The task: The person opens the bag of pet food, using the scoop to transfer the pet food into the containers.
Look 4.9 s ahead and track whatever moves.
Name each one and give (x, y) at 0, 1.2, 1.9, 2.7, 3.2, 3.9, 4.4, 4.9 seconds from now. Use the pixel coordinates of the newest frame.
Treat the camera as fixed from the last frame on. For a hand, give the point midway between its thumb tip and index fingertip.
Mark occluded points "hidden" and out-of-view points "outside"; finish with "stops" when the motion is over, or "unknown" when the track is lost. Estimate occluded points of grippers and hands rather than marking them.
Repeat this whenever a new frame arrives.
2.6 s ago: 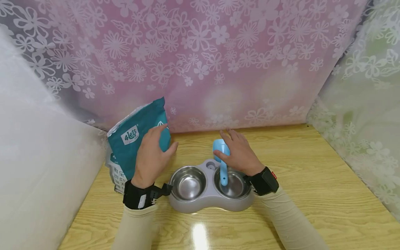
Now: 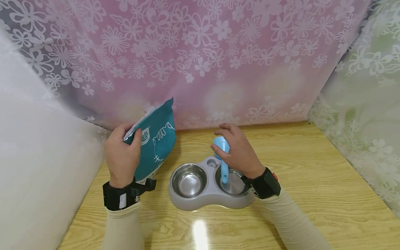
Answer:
teal and white pet food bag: (152, 144) (158, 148) (160, 144) (161, 147) (159, 148) (154, 147) (153, 148) (161, 150)
left hand: (140, 127) (163, 133) (172, 141) (172, 147) (169, 147) (178, 149) (175, 149) (163, 142)
right hand: (217, 140) (172, 144) (173, 146) (176, 151) (177, 151) (180, 149) (181, 151) (183, 152)

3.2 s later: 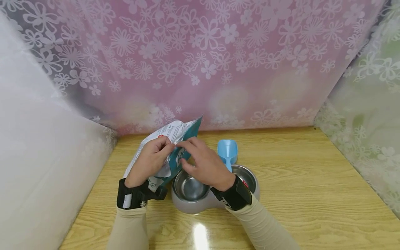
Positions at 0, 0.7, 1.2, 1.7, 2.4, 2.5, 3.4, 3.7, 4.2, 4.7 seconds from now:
left hand: (174, 149) (183, 151) (180, 150) (168, 144) (157, 139) (155, 138) (166, 147) (172, 146) (179, 147) (186, 149)
right hand: (182, 153) (185, 151) (186, 153) (188, 154) (189, 158) unknown

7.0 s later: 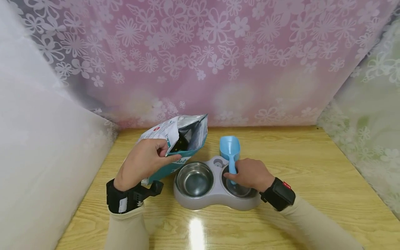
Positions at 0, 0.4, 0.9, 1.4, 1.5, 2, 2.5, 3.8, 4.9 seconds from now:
light blue plastic scoop: (230, 150) (222, 147) (221, 148) (230, 150) (230, 150) (232, 147) (236, 134) (196, 138) (179, 141)
right hand: (236, 177) (244, 168) (242, 161) (247, 162) (249, 162) (261, 157) (270, 148) (223, 140) (197, 143)

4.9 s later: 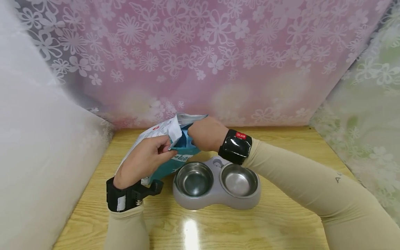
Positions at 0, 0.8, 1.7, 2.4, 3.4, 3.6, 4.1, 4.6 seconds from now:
light blue plastic scoop: (186, 139) (186, 143) (187, 142) (195, 136) (200, 136) stops
right hand: (199, 142) (195, 147) (192, 143) (208, 138) (221, 139) (222, 141) stops

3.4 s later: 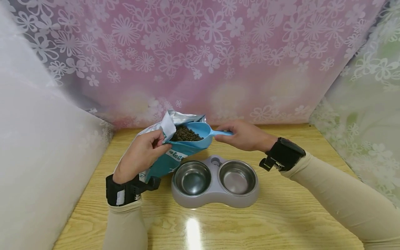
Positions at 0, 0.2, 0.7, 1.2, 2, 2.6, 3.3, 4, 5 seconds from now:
light blue plastic scoop: (196, 135) (197, 136) (198, 136) (198, 135) (202, 134) (204, 134) (208, 134) (212, 135) (219, 137)
right hand: (217, 138) (218, 140) (218, 140) (220, 140) (224, 139) (227, 139) (231, 139) (236, 140) (243, 146)

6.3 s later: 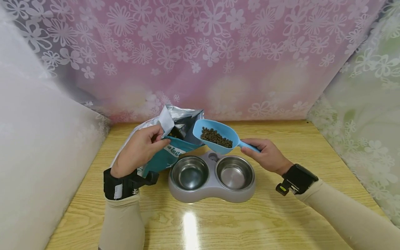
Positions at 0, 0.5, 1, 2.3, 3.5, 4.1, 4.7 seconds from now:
light blue plastic scoop: (219, 137) (223, 145) (221, 160) (210, 163) (207, 162) (206, 159) (204, 155)
right hand: (243, 146) (248, 151) (247, 161) (229, 162) (226, 160) stops

